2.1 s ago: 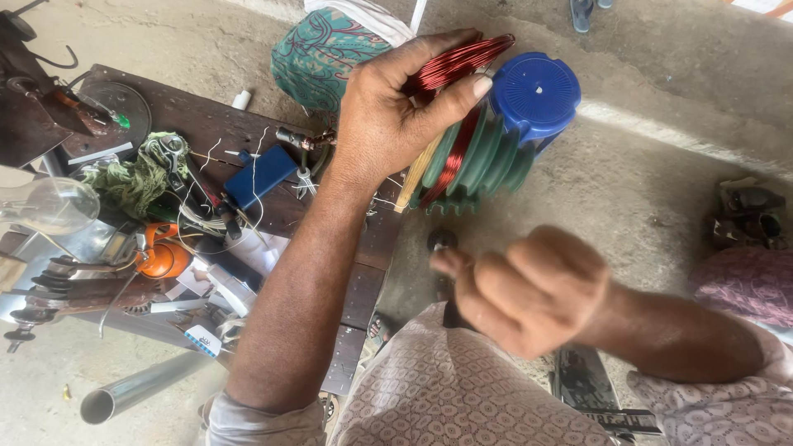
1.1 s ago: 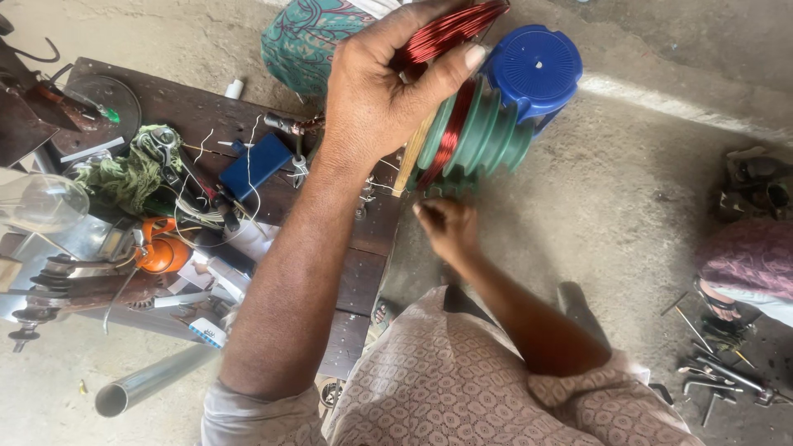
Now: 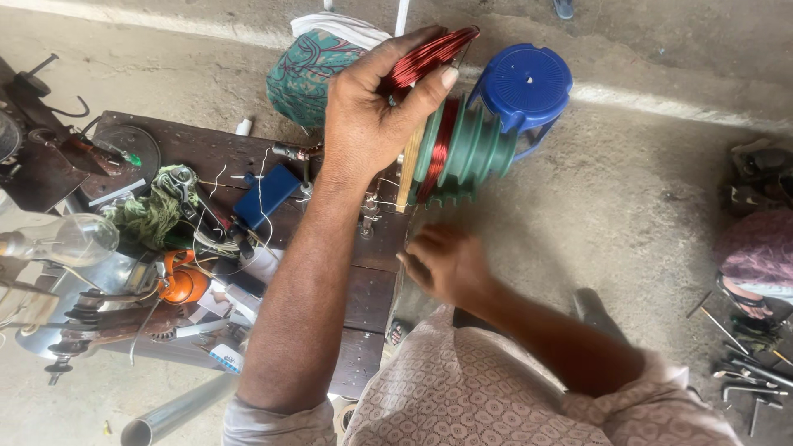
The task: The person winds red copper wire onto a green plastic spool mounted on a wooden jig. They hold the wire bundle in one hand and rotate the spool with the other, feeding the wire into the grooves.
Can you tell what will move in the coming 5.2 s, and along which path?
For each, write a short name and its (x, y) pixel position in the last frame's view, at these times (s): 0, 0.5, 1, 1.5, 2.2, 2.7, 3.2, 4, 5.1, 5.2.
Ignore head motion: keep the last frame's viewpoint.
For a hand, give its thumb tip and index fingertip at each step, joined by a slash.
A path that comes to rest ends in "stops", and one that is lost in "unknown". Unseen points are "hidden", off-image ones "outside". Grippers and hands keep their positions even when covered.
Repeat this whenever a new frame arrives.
red copper wire bundle: (429, 57) (423, 58) (425, 57) (422, 55) (410, 63) (419, 52) stops
red copper wire strand: (439, 152) (433, 152) (434, 153) (433, 153) (415, 156) (413, 158) (433, 141) (440, 143) (488, 138) (470, 134)
left hand: (449, 79)/(433, 35) (446, 77)/(432, 31) (449, 80)/(434, 37) (447, 74)/(432, 31) (449, 86)/(425, 38) (555, 93)/(520, 0) unknown
right hand: (404, 240)/(422, 249) (446, 111)/(458, 114) (430, 244)/(434, 236) (489, 42)/(514, 56) (467, 73)/(483, 76) (460, 137)/(456, 133) (467, 129)/(464, 117) (465, 124)/(467, 109) (454, 200)/(459, 208) (437, 214)/(449, 220)

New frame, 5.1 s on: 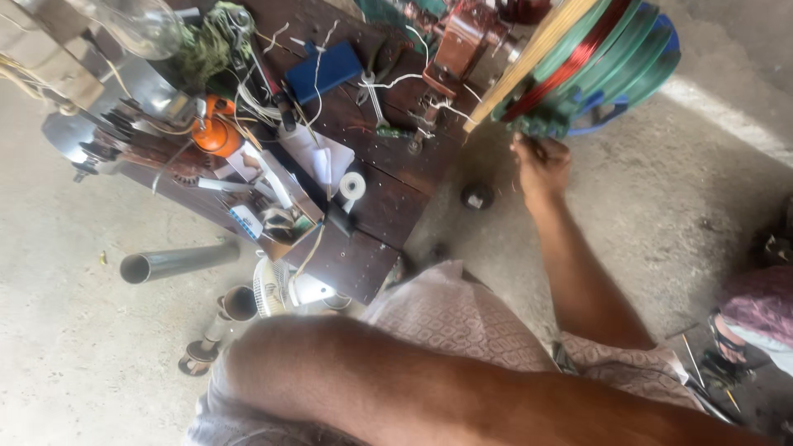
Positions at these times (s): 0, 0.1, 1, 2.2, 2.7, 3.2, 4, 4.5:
red copper wire bundle: (520, 10) (520, 10) (520, 10) hidden hidden hidden outside outside
red copper wire strand: (577, 59) (563, 46) (542, 71) (531, 78) (537, 73) (534, 74) (525, 74) (537, 66)
right hand: (511, 125)/(513, 134) (491, 134)/(501, 144) (594, 10)/(600, 4) (575, 35)/(578, 22) (474, 164)/(478, 183) outside (595, 0)/(605, 7) (509, 136)/(524, 148)

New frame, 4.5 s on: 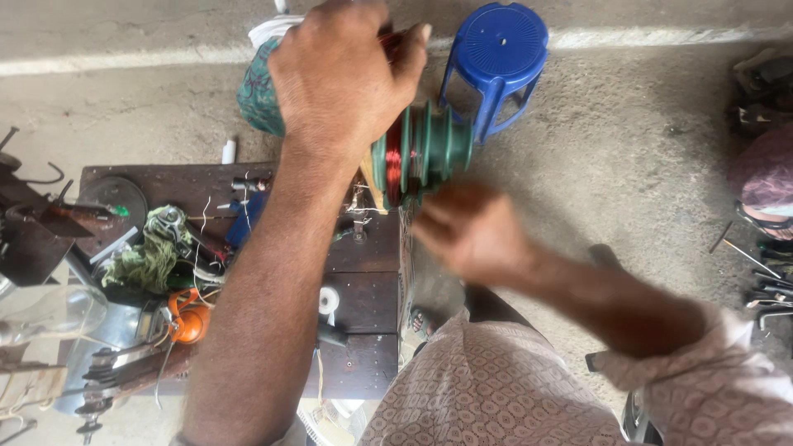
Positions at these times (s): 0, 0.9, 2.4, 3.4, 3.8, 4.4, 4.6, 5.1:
red copper wire bundle: (392, 45) (387, 47) (384, 33) (373, 39) (382, 34) (378, 31) (380, 33) (405, 41)
left hand: (423, 29)/(381, 42) (423, 29)/(381, 49) (421, 16)/(388, 44) (415, 19)/(381, 47) (414, 17)/(385, 44) (418, 14)/(386, 48) (407, 6)/(383, 45) outside/(380, 47)
right hand: (422, 220)/(440, 223) (428, 180)/(448, 184) (407, 241)/(418, 243) (433, 98)/(456, 94) (417, 222)/(422, 232) (430, 29)/(451, 31) (462, 51)/(493, 45) unknown

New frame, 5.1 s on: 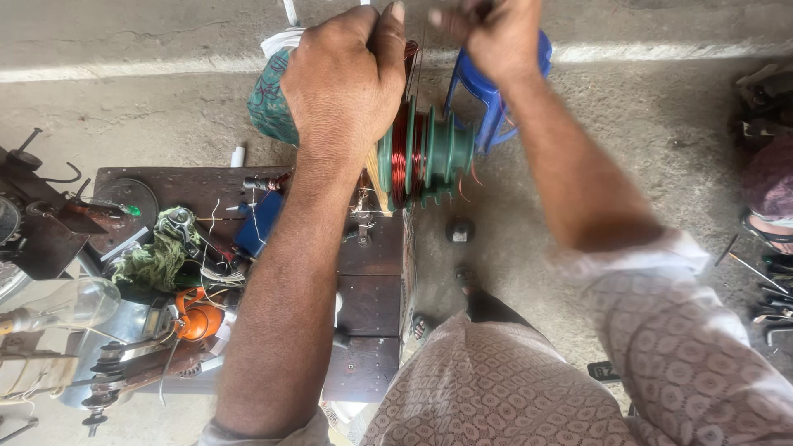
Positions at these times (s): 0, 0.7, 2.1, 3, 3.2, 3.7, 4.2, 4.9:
left hand: (399, 11)/(381, 59) (396, 23)/(383, 40) (405, 23)/(381, 60) (406, 22)/(385, 57) (404, 23)/(383, 58) (402, 28)/(380, 59) (398, 29)/(376, 58) (397, 30)/(379, 37)

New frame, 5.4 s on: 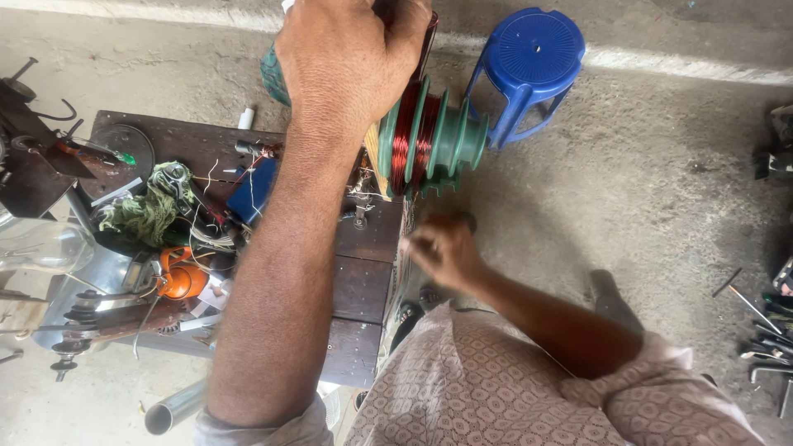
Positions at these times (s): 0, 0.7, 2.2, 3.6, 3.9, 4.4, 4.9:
red copper wire bundle: (428, 32) (425, 32) (429, 36) (433, 32) (399, 14) stops
left hand: outside/(392, 1) outside/(390, 1) outside/(395, 6) outside/(402, 15) outside/(409, 14) (426, 2)/(408, 8) outside/(413, 18)
right hand: (405, 235)/(412, 240) (422, 205)/(447, 189) (437, 181)/(454, 161) (454, 53)/(473, 61) (424, 209)/(424, 215) (466, 53)/(487, 58) (407, 235)/(418, 245)

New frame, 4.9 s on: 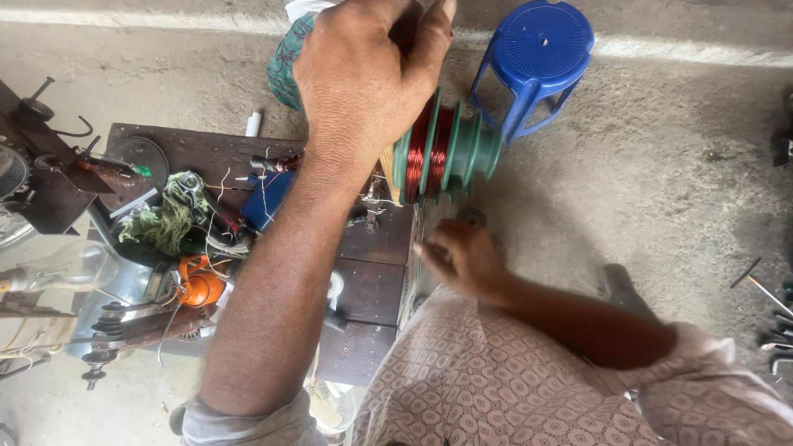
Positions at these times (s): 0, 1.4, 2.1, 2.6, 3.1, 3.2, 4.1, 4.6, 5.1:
red copper wire bundle: (405, 30) (402, 33) (400, 30) (440, 50) (401, 37) (402, 33) (402, 36) (400, 39) (439, 52)
left hand: (443, 8)/(419, 30) (439, 12)/(408, 42) stops
right hand: (418, 240)/(429, 249) (455, 165)/(464, 144) (453, 111)/(463, 109) (452, 200)/(471, 205) (431, 208)/(461, 199) (420, 237)/(429, 247) (431, 247)/(449, 252) (449, 162)/(447, 161) (449, 123)/(480, 115)

